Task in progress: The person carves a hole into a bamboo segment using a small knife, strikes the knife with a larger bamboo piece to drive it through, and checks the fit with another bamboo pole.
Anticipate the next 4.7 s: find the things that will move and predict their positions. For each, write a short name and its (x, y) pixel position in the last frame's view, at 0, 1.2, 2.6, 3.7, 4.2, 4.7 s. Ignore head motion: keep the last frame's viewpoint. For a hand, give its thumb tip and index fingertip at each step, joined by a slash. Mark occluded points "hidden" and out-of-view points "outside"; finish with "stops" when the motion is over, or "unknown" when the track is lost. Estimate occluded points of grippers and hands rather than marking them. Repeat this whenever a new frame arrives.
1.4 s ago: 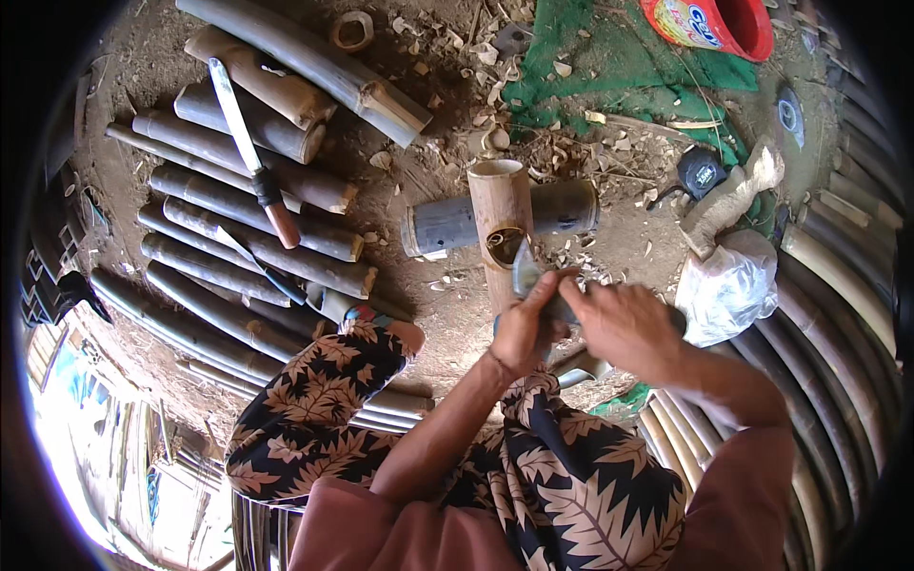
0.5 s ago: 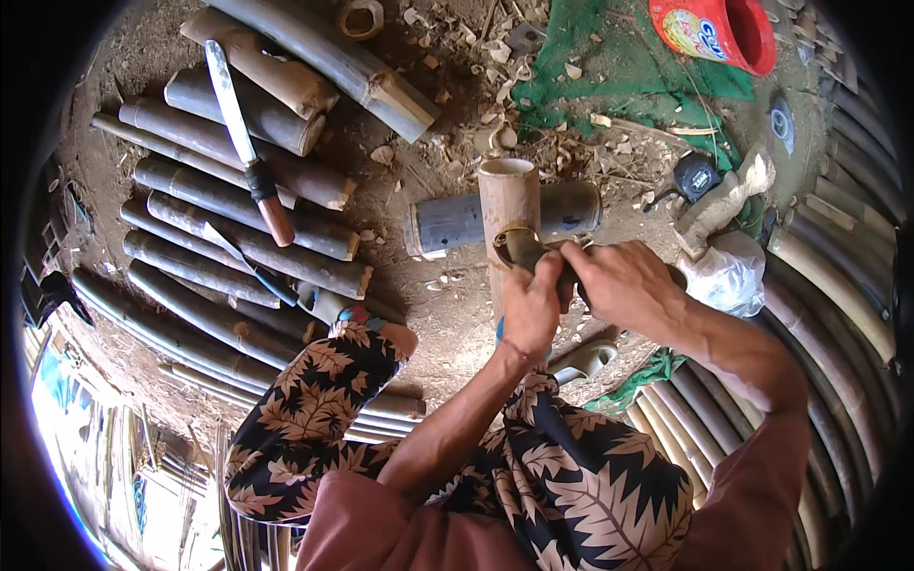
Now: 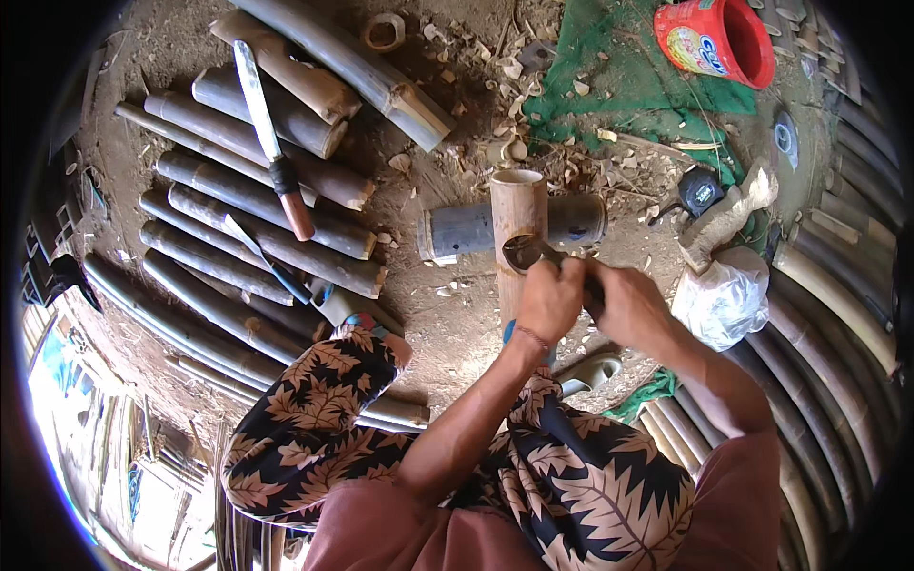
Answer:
carving knife with thick dark handle: (568, 274) (461, 295) (472, 316) (531, 334) (516, 328) (468, 300)
left hand: (565, 259)/(570, 281) (441, 331)/(424, 306) (436, 342)/(437, 319) (476, 342)/(487, 329) (500, 368)/(492, 340) (454, 326)/(442, 314)
right hand: (584, 293)/(578, 273) (467, 277)/(453, 291) (489, 301)/(482, 292) (543, 324)/(527, 323) (519, 306)/(511, 317) (462, 291)/(461, 295)

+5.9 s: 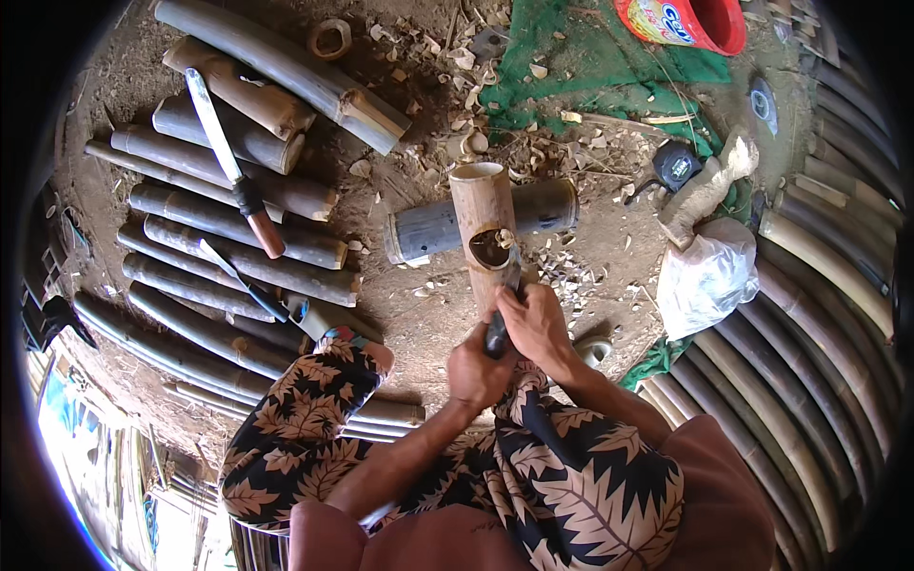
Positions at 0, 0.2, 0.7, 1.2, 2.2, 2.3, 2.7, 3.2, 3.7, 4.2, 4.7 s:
carving knife with thick dark handle: (504, 307) (506, 314) (458, 236) (550, 323) (496, 301) (497, 301) (575, 284) (517, 308) (498, 295) (547, 256) (528, 257)
left hand: (518, 345)/(495, 322) (517, 353)/(493, 332) (443, 234)/(435, 238) (542, 401)/(501, 339) (500, 301)/(492, 305) (502, 296)/(489, 301) (541, 265)/(573, 255) (511, 284)/(518, 311) (501, 277)/(495, 287) (523, 249)/(542, 249) (503, 271)/(536, 278)
right hand: (498, 287)/(505, 299) (497, 296)/(500, 305) (506, 236)/(471, 227) (544, 321)/(529, 276) (487, 332)/(489, 304) (487, 331)/(489, 304) (589, 296)/(572, 270) (527, 338)/(518, 297) (501, 328)/(499, 287) (565, 266)/(551, 243) (539, 254)/(542, 244)

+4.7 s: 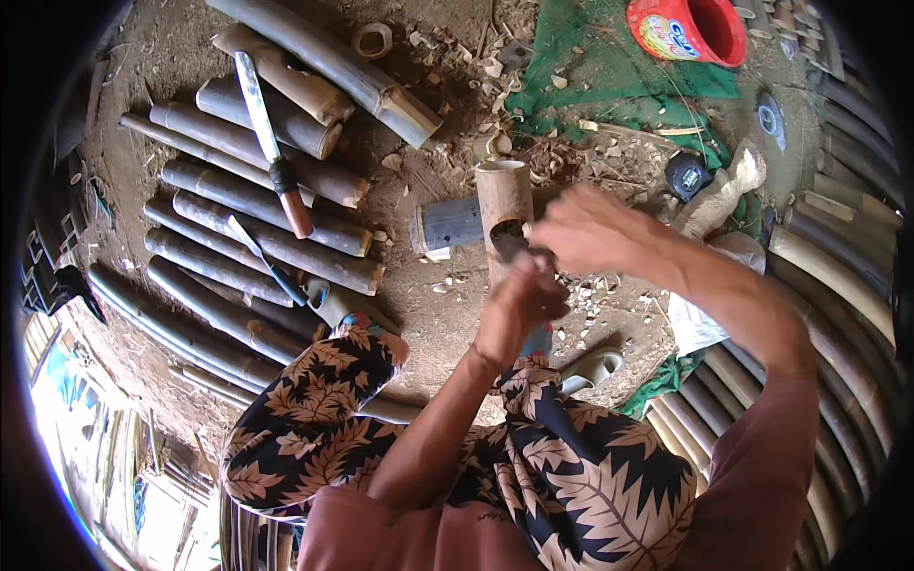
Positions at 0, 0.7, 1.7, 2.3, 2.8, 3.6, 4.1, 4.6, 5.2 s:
carving knife with thick dark handle: (546, 250) (460, 270) (485, 314) (468, 300) (479, 305) (581, 286) (562, 288) (542, 287) (554, 246)
left hand: (522, 258)/(552, 270) (427, 290)/(417, 273) (472, 346)/(469, 322) (420, 317)/(426, 302) (434, 328)/(438, 312) (604, 341)/(593, 298) (554, 271)/(565, 291) (546, 288)/(545, 278) (561, 286)/(575, 273)
right hand: (556, 248)/(559, 239) (484, 243)/(460, 253) (493, 286)/(492, 289) (493, 287)/(470, 292) (501, 290)/(480, 293) (594, 311)/(587, 266) (566, 307)/(562, 290) (546, 309)/(543, 282) (548, 251)/(569, 248)

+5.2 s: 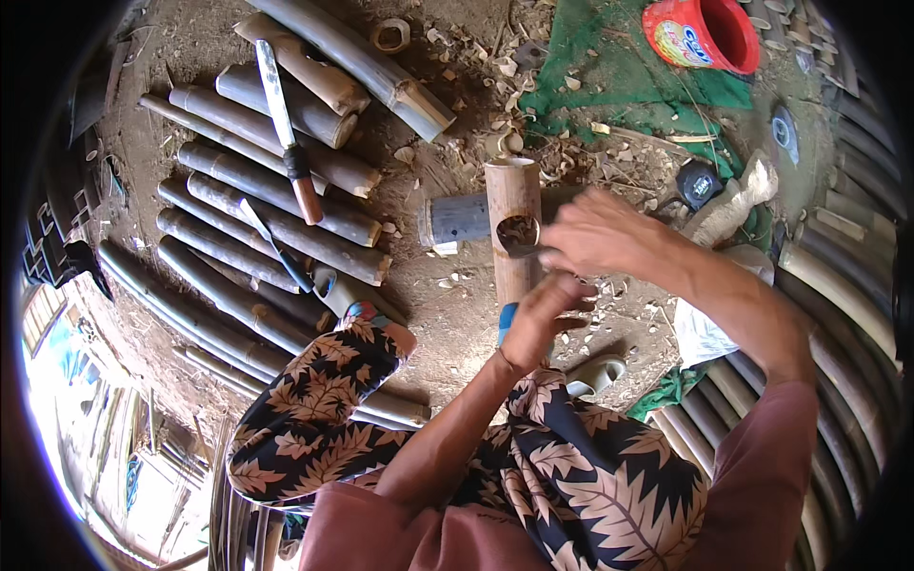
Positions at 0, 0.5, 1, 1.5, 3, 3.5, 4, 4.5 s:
carving knife with thick dark handle: (560, 244) (608, 326) (604, 222) (629, 214) (566, 318) (551, 321) (542, 295) (585, 214)
left hand: (564, 283)/(579, 272) (605, 350)/(585, 310) (540, 267)/(503, 249) (542, 258)/(510, 239) (531, 267)/(517, 239) (528, 266)/(518, 243) (529, 250)/(508, 242) (543, 227)/(499, 235)
right hand: (553, 249)/(575, 247) (608, 308)/(595, 276) (581, 208)/(583, 210) (619, 187)/(619, 188) (553, 348)/(549, 342) (544, 357)/(539, 348) (535, 326)/(530, 322) (580, 192)/(588, 192)

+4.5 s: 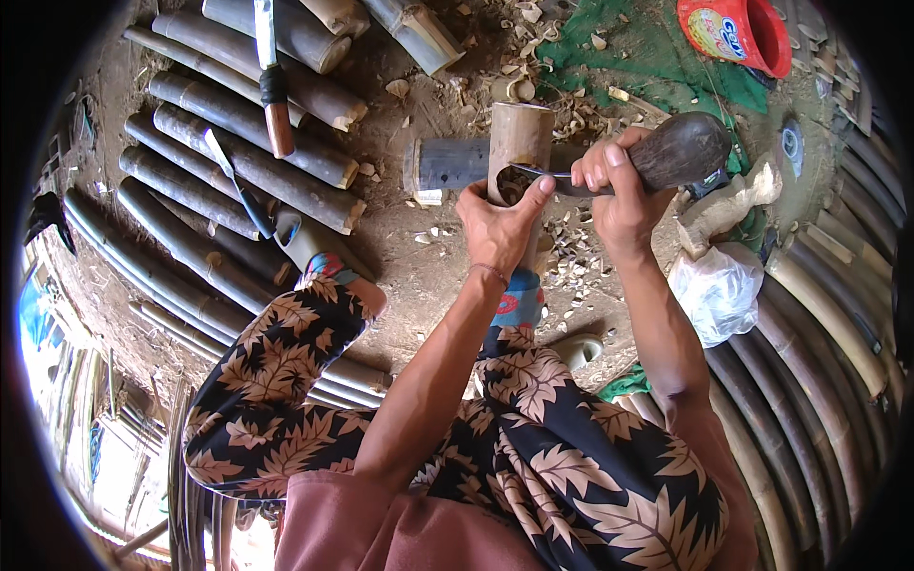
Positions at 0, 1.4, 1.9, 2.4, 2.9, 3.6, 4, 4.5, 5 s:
carving knife with thick dark handle: (617, 168) (578, 40) stops
brown bamboo pole with tapered end: (260, 69) (192, 59) (204, 73) (84, 358) (162, 316) hidden (778, 511) outside (696, 566)
machete with orange wooden handle: (270, 63) (291, 22) (303, 25) stops
left hand: (547, 185)/(490, 191) (359, 69)/(321, 82) (347, 105)/(339, 122) (104, 339)/(146, 274) (370, 418)/(369, 323) unknown
right hand: (607, 146)/(616, 149) (405, 86)/(416, 46) (448, 161)/(459, 124) (299, 247)/(297, 251) (279, 303)/(276, 232) (562, 267)/(583, 192) (660, 261)/(607, 177) unknown

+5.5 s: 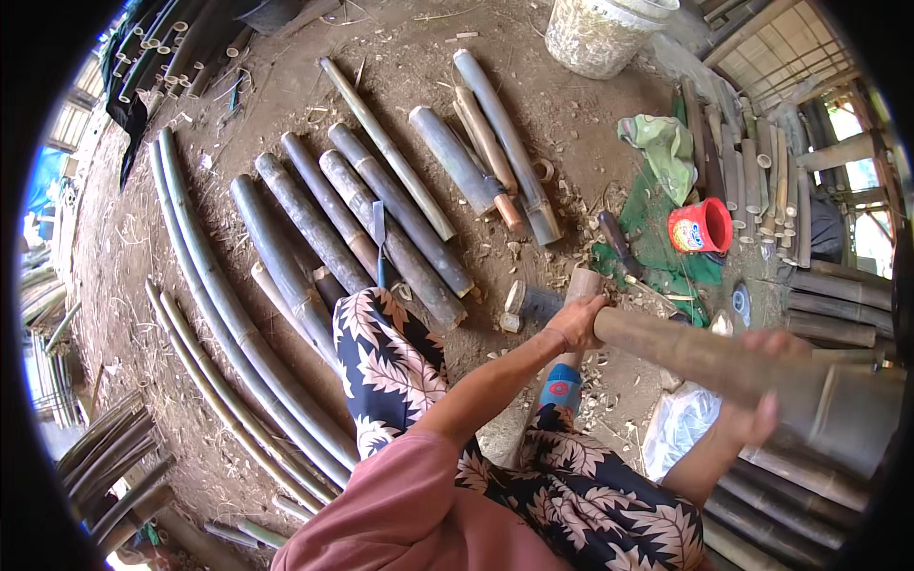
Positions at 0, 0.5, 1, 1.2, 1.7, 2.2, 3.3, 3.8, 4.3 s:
carving knife with thick dark handle: (618, 243) (618, 243) (653, 235) (668, 231) (653, 353) (623, 345) (598, 369) (585, 380) (613, 367)
brown bamboo pole with tapered end: (721, 365) (664, 179) (425, 196) (437, 199) stops
left hand: (604, 339)/(611, 301) (669, 315)/(646, 278) (473, 259)/(436, 258) (464, 272)/(422, 256) (632, 381)/(607, 377) (604, 332)/(621, 335) (603, 337)/(607, 352) (587, 352)/(592, 364) (599, 344)/(612, 350)
right hand: (782, 386)/(796, 326) (767, 226)/(754, 192) (603, 237)/(603, 203) (658, 236)/(663, 216) (655, 367)/(645, 350) (630, 354)/(623, 344) (612, 371)/(610, 352) (601, 387)/(595, 368) (623, 367)/(619, 355)

